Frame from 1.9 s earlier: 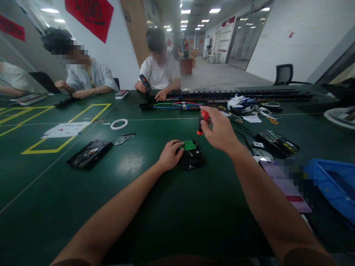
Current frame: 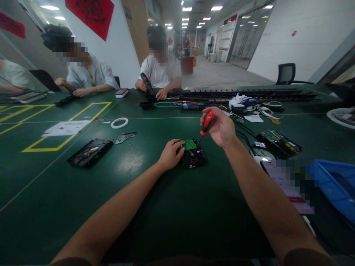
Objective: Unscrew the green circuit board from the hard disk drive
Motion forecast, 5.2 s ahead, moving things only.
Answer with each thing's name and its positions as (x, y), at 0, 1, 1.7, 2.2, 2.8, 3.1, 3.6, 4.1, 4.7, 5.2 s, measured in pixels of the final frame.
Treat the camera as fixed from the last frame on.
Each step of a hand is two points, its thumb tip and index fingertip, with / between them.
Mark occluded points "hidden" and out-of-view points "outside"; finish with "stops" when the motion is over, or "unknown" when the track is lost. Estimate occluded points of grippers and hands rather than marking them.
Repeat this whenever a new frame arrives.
left hand: (183, 148)/(185, 143) (183, 148)/(185, 142) (183, 148)/(185, 143) (183, 148)/(185, 143) (183, 148)/(185, 143) (183, 148)/(185, 141) (183, 148)/(185, 142) (183, 147)/(185, 142) (186, 148)/(182, 136) (185, 149)/(184, 143)
right hand: (213, 106)/(207, 111) (208, 102)/(201, 114) (209, 102)/(202, 114) (208, 104)/(207, 114) (209, 104)/(204, 115) (210, 103)/(204, 113) (209, 102)/(203, 113) (214, 100)/(202, 113) (206, 103)/(206, 114) (206, 103)/(205, 114)

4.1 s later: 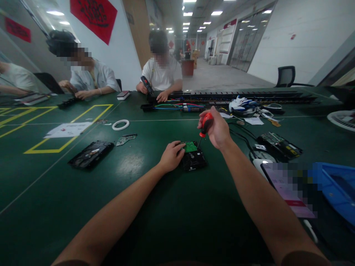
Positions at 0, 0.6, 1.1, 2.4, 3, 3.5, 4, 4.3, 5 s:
right hand: (214, 104)/(203, 117) (206, 107)/(207, 118) (206, 108)/(205, 118) (216, 104)/(204, 117) (213, 105)/(203, 118) (212, 107)/(205, 116) (209, 110)/(204, 116) (208, 112)/(205, 116) (212, 109)/(203, 117)

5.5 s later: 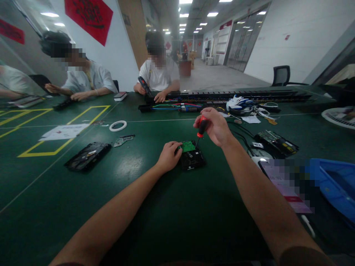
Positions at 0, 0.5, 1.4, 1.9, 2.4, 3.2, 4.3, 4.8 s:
right hand: (202, 111)/(202, 113) (202, 111)/(200, 117) (202, 111)/(204, 114) (210, 103)/(199, 118) (201, 113)/(201, 116) stops

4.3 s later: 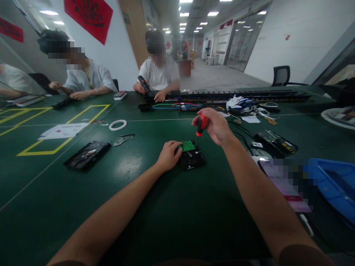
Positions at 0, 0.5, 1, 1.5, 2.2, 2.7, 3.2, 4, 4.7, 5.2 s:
right hand: (203, 110)/(199, 113) (203, 110)/(198, 113) (204, 108)/(197, 113) (199, 108)/(202, 113) (205, 106)/(200, 111) (198, 111)/(205, 114) (207, 106)/(199, 112) (208, 102)/(200, 112) (202, 110)/(206, 111) (208, 107)/(199, 110)

